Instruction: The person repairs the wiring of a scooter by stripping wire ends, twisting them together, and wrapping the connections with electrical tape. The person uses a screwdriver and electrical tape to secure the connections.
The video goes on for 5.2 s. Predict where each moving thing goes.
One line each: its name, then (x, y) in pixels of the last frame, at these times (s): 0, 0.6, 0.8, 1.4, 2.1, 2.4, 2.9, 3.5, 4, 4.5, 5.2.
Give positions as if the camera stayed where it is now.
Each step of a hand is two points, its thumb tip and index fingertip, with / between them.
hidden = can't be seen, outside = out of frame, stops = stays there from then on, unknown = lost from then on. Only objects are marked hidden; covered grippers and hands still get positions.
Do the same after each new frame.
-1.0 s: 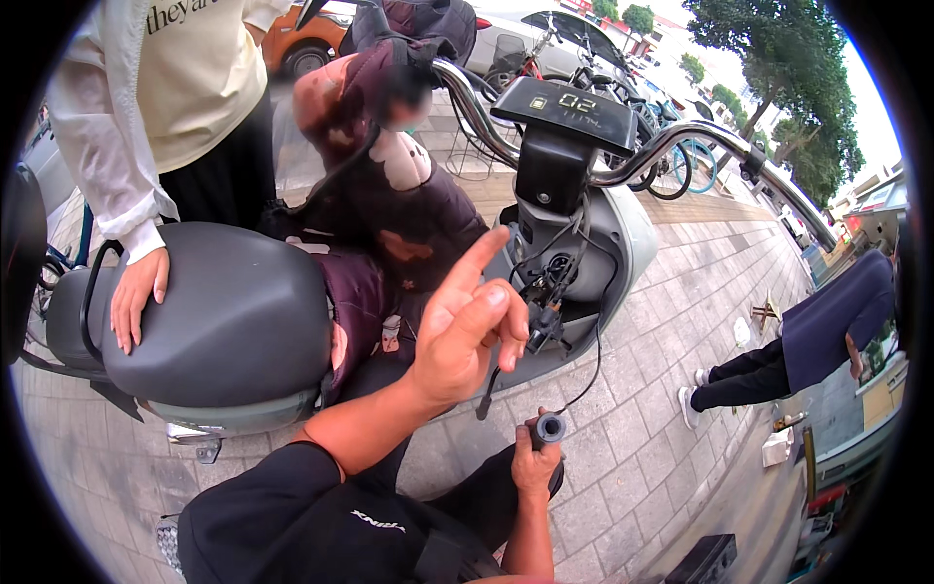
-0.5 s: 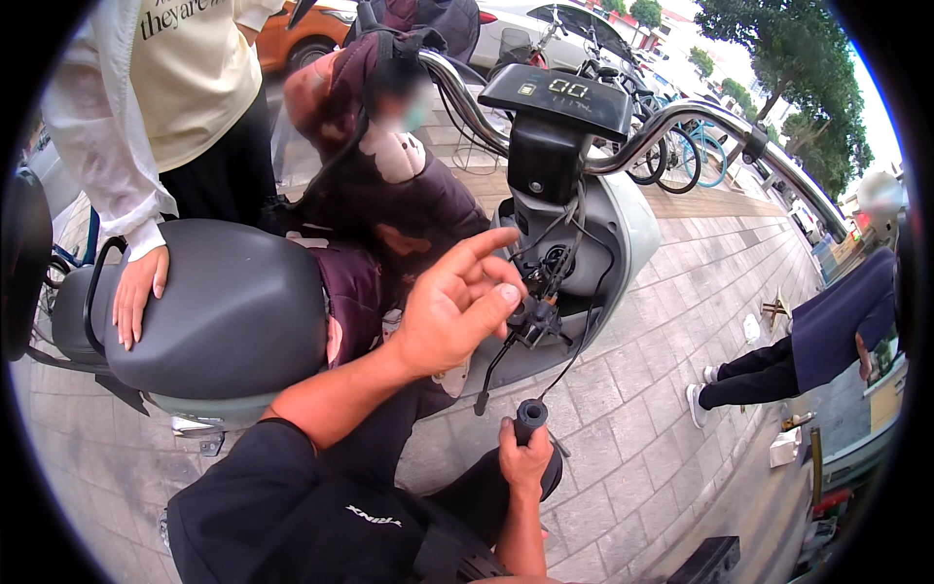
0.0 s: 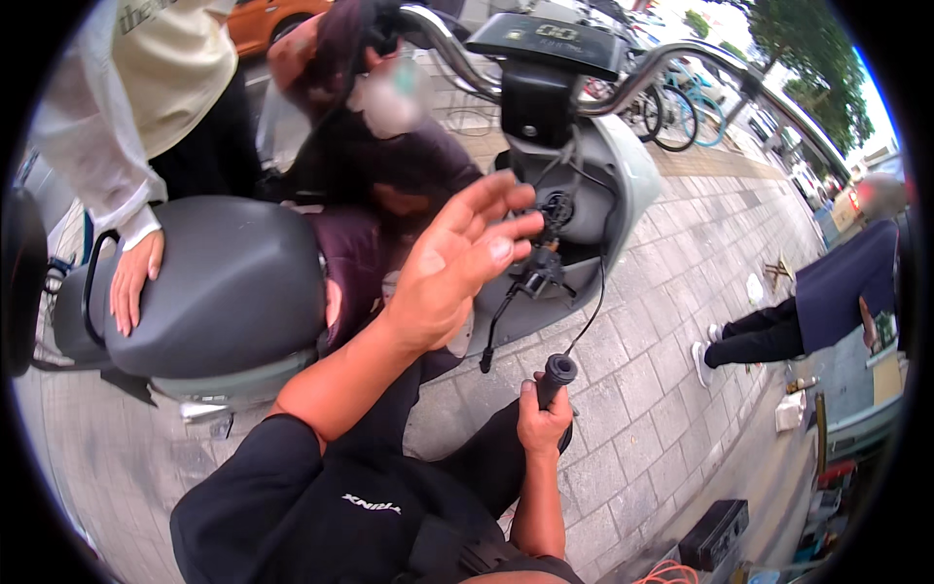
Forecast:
black throttle grip with cable: (556, 378) (669, 337) (647, 362) (589, 362) (565, 367) (541, 341) (502, 341) (498, 364) (454, 355) (476, 361) (595, 377)
left hand: (497, 240)/(506, 185) (553, 187)/(541, 105) (525, 310)/(554, 231) (438, 334)/(441, 311) (441, 342)/(443, 321) (441, 343)/(442, 320) (413, 341)/(430, 345) (405, 333)/(422, 300) (426, 291)/(452, 296) (432, 288)/(453, 310) (424, 270)/(432, 260)
right hand: (524, 387)/(537, 383) (625, 362)/(636, 335) (608, 381)/(618, 353) (547, 378)/(567, 355) (497, 392)/(524, 356) (477, 367)/(503, 328) (458, 369)/(490, 333) (467, 381)/(505, 340) (449, 379)/(475, 341) (476, 379)/(503, 349) (571, 355)/(584, 352)

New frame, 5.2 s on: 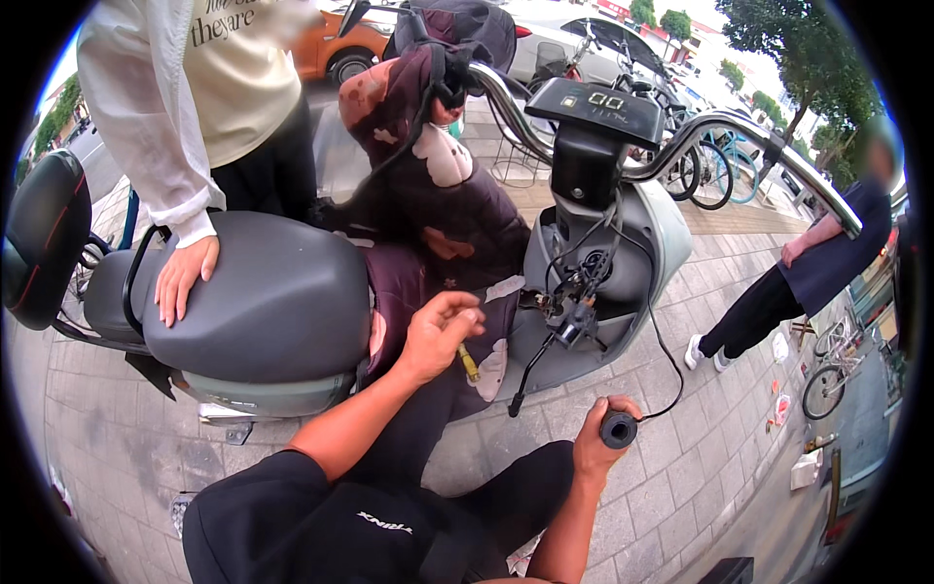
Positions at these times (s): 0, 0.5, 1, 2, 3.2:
black throttle grip with cable: (617, 428) (598, 415) (596, 415) stops
left hand: (469, 312)/(477, 304) (460, 329)/(465, 322) (467, 330)/(470, 320) (467, 289)/(502, 268) (468, 370)/(477, 377)
right hand: (597, 405)/(610, 403) (578, 402)/(579, 408) stops

